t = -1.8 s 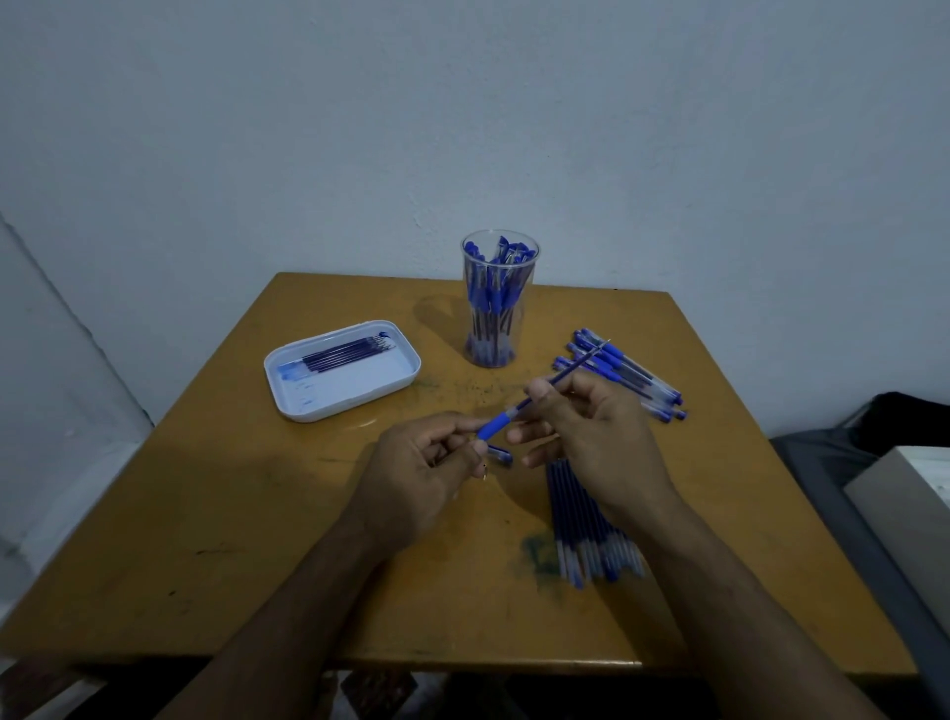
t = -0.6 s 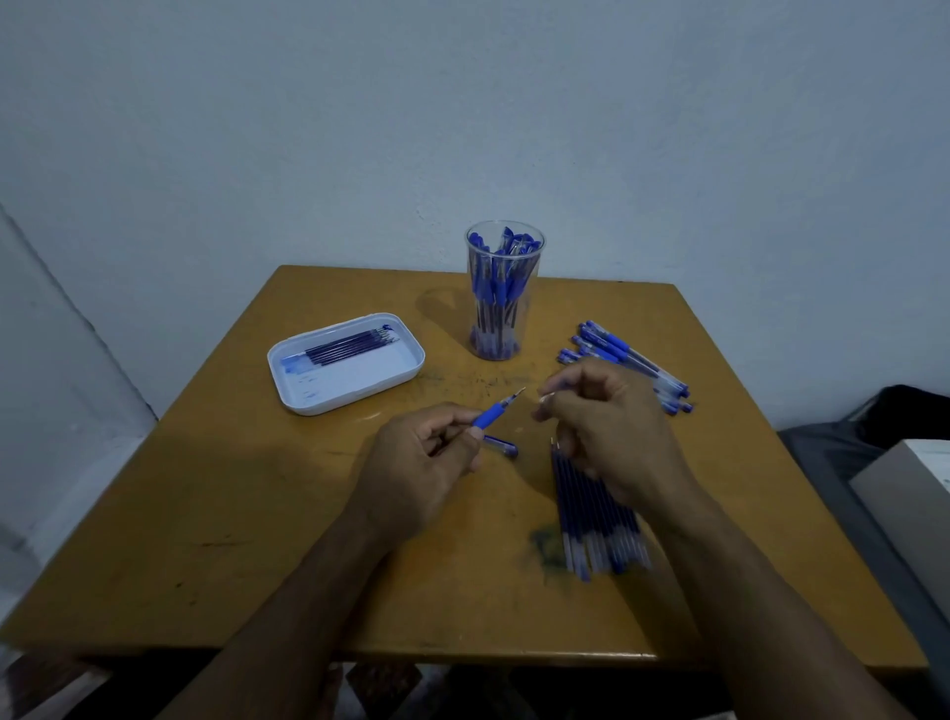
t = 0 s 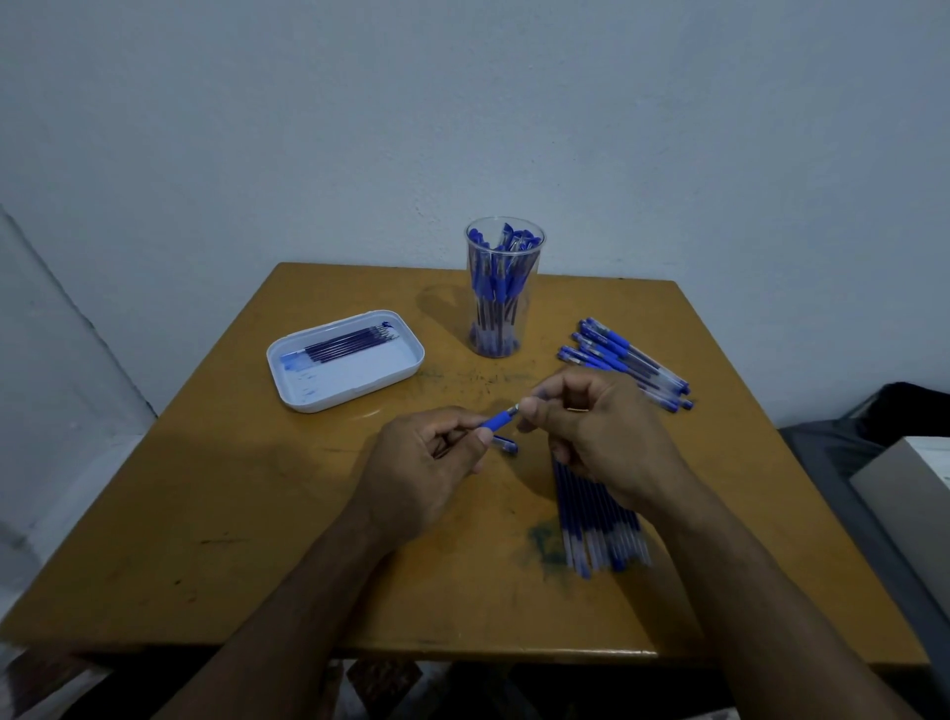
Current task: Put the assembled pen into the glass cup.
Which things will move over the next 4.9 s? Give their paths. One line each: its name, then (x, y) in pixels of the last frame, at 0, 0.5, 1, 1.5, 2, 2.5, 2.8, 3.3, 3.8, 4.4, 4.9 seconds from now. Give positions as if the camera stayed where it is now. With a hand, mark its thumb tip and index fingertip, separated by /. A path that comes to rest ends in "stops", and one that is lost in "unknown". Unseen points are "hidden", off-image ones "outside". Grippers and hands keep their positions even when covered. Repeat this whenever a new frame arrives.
blue-grip gel pen: (473, 434) (475, 434) (475, 436) (451, 411) (432, 401) (472, 422) (476, 422) (481, 426) (486, 423) (556, 235) (522, 213)
clear pen cap with blue clip: (503, 442) (503, 442) (503, 442) (503, 442) (499, 416) (548, 369) (554, 373) (539, 390) (534, 389) (603, 159) (532, 141)
small metal pen nose cone: (518, 408) (522, 409) (522, 416) (494, 372) (464, 355) (525, 388) (530, 389) hidden hidden hidden hidden
left hand: (483, 431)/(494, 420) (486, 432)/(495, 421) (489, 438)/(499, 421) (467, 410)/(469, 392) (439, 398)/(443, 379) (489, 426)/(490, 389) (491, 428)/(490, 391) (484, 431)/(493, 394) (485, 431)/(495, 395) (492, 404)/(487, 360) (491, 407)/(487, 371)
right hand: (526, 396)/(529, 413) (526, 382)/(536, 429) (524, 403)/(518, 407) (510, 383)/(511, 362) (495, 415)/(497, 406) (552, 367)/(561, 353) (557, 375)/(561, 355) (539, 392)/(546, 374) (520, 397)/(539, 370) (581, 199)/(603, 142) (532, 170)/(531, 139)

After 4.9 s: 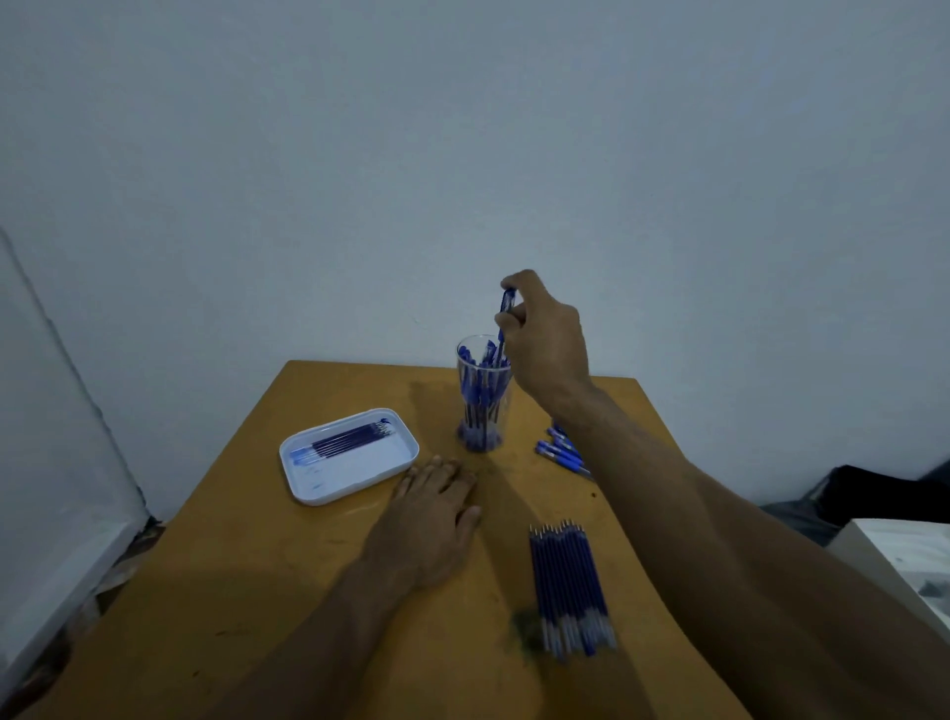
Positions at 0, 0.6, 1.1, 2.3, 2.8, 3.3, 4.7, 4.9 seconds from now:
blue-grip gel pen: hidden hidden (586, 472) (572, 492) (464, 529) (458, 533) (430, 509) (437, 519)
clear pen cap with blue clip: hidden hidden (547, 449) (539, 451) (500, 502) (497, 507) (477, 525) (483, 529)
small metal pen nose cone: hidden hidden hidden hidden hidden hidden (460, 474) (477, 487)
left hand: (477, 500)/(474, 465) (476, 499)/(473, 464) (477, 499)/(474, 465) (470, 502)/(472, 474) (480, 521)/(489, 514) (482, 524)/(477, 556) (440, 501)/(443, 482) (456, 515)/(461, 502)
right hand: (509, 311)/(508, 288) (530, 345)/(527, 345) (564, 462)/(558, 458) (540, 455)/(542, 447) (487, 508)/(494, 505) (493, 505)/(489, 509) (484, 519)/(478, 519) (498, 491)/(491, 503)

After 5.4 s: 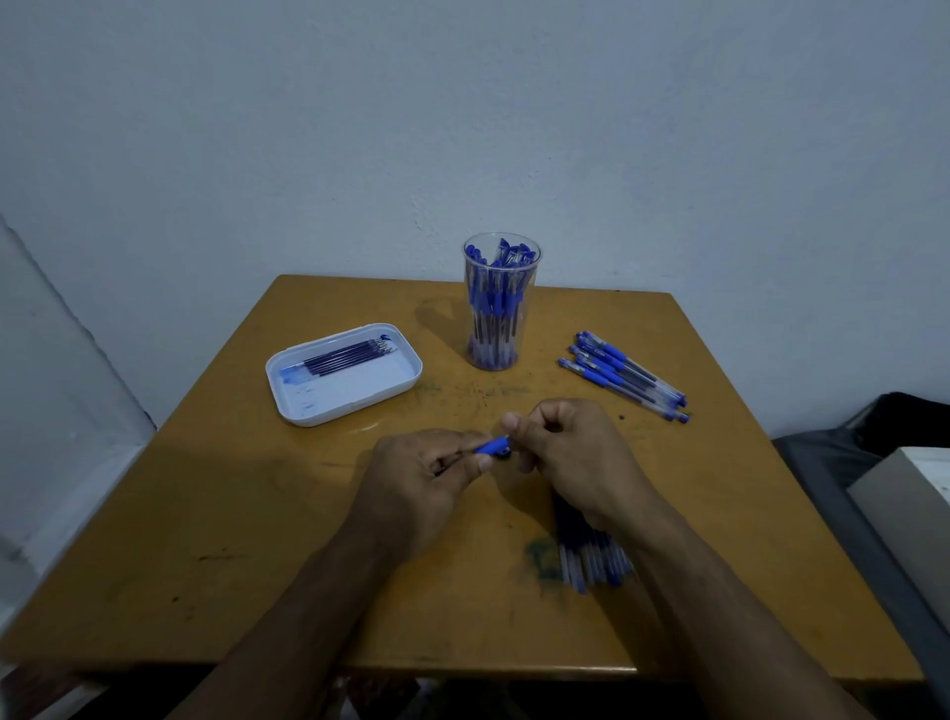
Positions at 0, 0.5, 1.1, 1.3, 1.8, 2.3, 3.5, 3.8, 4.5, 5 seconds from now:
blue-grip gel pen: (463, 456) (459, 450) (460, 451) (459, 449) (440, 420) (447, 429) (461, 443) (455, 439) (463, 443) (464, 443)
small metal pen nose cone: (514, 439) (511, 427) (510, 426) (511, 422) (498, 452) hidden hidden (491, 470) stops
blue ink refill: hidden hidden hidden hidden (449, 410) (454, 420) (547, 383) (597, 419) (637, 508) (631, 513)
left hand: (485, 457)/(493, 430) (483, 448)/(491, 425) (484, 450)/(489, 427) (480, 447)/(488, 426) (450, 413)/(460, 409) (462, 421)/(469, 412) (476, 437)/(488, 423) (475, 430)/(485, 419) (479, 437)/(490, 423) (479, 437)/(486, 423)
right hand: (503, 406)/(515, 445) (513, 414)/(514, 428) (512, 413)/(512, 424) (511, 416)/(509, 411) (495, 437)/(491, 434) (489, 461)/(487, 453) (545, 387)/(538, 376) (596, 397)/(583, 392) (631, 474)/(626, 480) (629, 473)/(624, 475)

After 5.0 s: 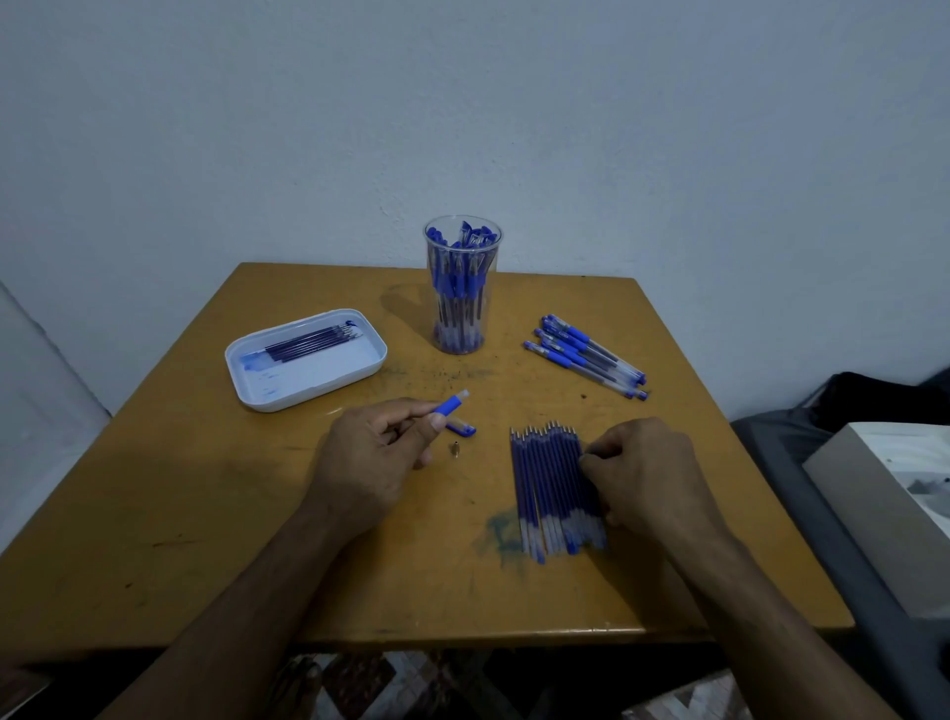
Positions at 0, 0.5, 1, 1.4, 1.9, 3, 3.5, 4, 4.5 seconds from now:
blue-grip gel pen: (425, 422) (348, 387) (137, 358) (125, 353) (186, 342) (423, 413) (426, 418) (412, 404) (421, 410)
small metal pen nose cone: (454, 448) (454, 448) (454, 448) (454, 448) (454, 448) (454, 448) (454, 448) (454, 448) (473, 423)
blue ink refill: hidden hidden hidden hidden (291, 347) (538, 343) (514, 360) (418, 400) (427, 406)
left hand: (439, 414)/(447, 401) (355, 372)/(369, 369) (137, 340)/(144, 341) (124, 337)/(135, 337) (195, 326)/(202, 323) (437, 409)/(454, 391) (440, 416)/(452, 394) (425, 397)/(438, 384) (430, 407)/(444, 391)
right hand: (589, 448)/(584, 450) (478, 418)/(480, 401) (304, 348)/(287, 339) (290, 350)/(286, 352) (308, 348)/(280, 336) (511, 355)/(496, 359) (503, 355)/(495, 365) (461, 404)/(457, 417) (477, 404)/(467, 404)

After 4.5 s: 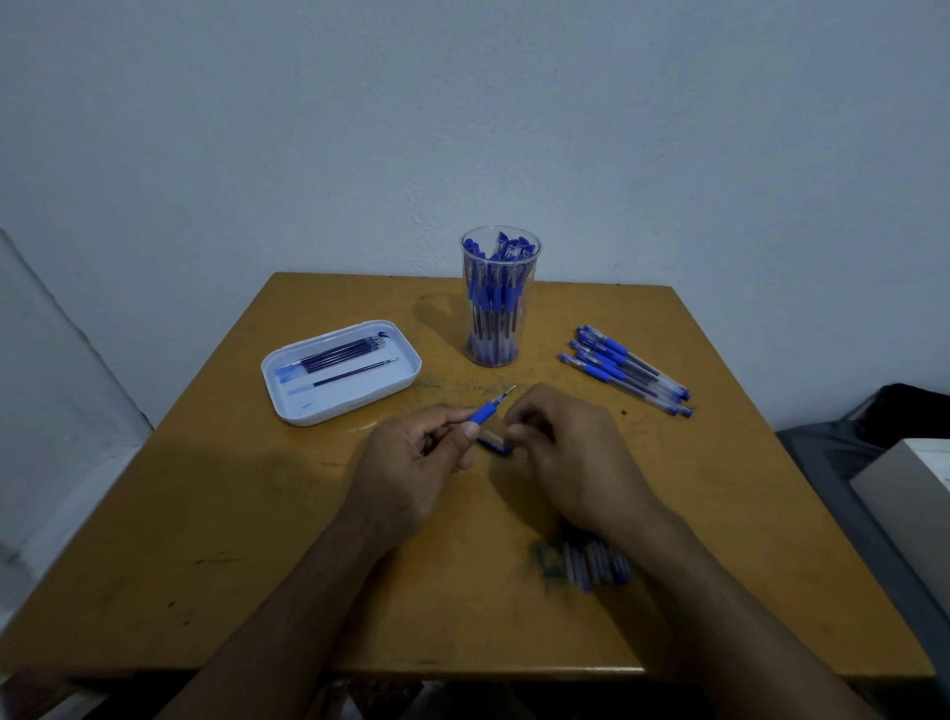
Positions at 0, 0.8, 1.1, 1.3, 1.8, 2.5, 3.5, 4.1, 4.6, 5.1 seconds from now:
blue-grip gel pen: (460, 429) (468, 440) (469, 440) (469, 439) (469, 438) (465, 441) (445, 420) (465, 428) (481, 425) (478, 428)
clear pen cap with blue clip: (494, 442) (494, 442) (494, 442) (494, 442) (494, 442) (494, 442) (512, 405) (542, 380) (539, 390) (525, 398)
small metal pen nose cone: (512, 442) (519, 415) (521, 412) (518, 411) (517, 414) (517, 414) (491, 383) (518, 394) hidden hidden
left hand: (470, 426)/(483, 409) (483, 438)/(498, 417) (484, 438)/(498, 418) (482, 438)/(495, 414) (482, 439)/(495, 416) (481, 440)/(490, 414) (462, 416)/(471, 394) (481, 429)/(486, 396) (479, 439)/(490, 401) (468, 439)/(485, 405)
right hand: (517, 422)/(507, 423) (521, 397)/(523, 418) (519, 406)/(515, 405) (525, 382)/(533, 437) (519, 399)/(516, 405) (520, 405)/(521, 414) (510, 400)/(517, 392) (551, 375)/(557, 354) (545, 386)/(552, 361) (519, 400)/(536, 370)

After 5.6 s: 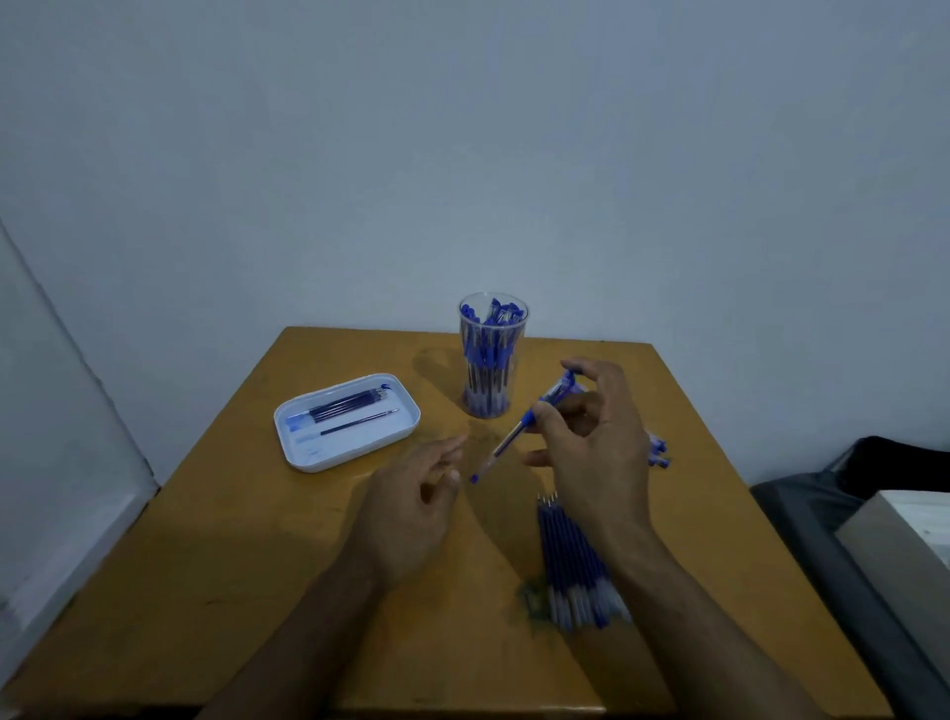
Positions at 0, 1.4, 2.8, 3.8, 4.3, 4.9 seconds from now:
blue-grip gel pen: (522, 425) (497, 345) hidden hidden hidden hidden
blue-grip gel pen: hidden hidden (601, 423) (463, 484) (456, 489) (434, 467)
clear pen cap with blue clip: hidden hidden (548, 401) (501, 457) (518, 443) (495, 481)
left hand: (457, 465)/(463, 429) (484, 466)/(482, 432) (475, 457)/(473, 426) (479, 475)/(484, 504) (476, 472)/(488, 497) (444, 460)/(452, 439)
right hand: (543, 399)/(561, 360) (510, 292)/(505, 286) (559, 403)/(554, 391) (493, 456)/(490, 460) (516, 432)/(511, 444) (501, 483)/(493, 476)

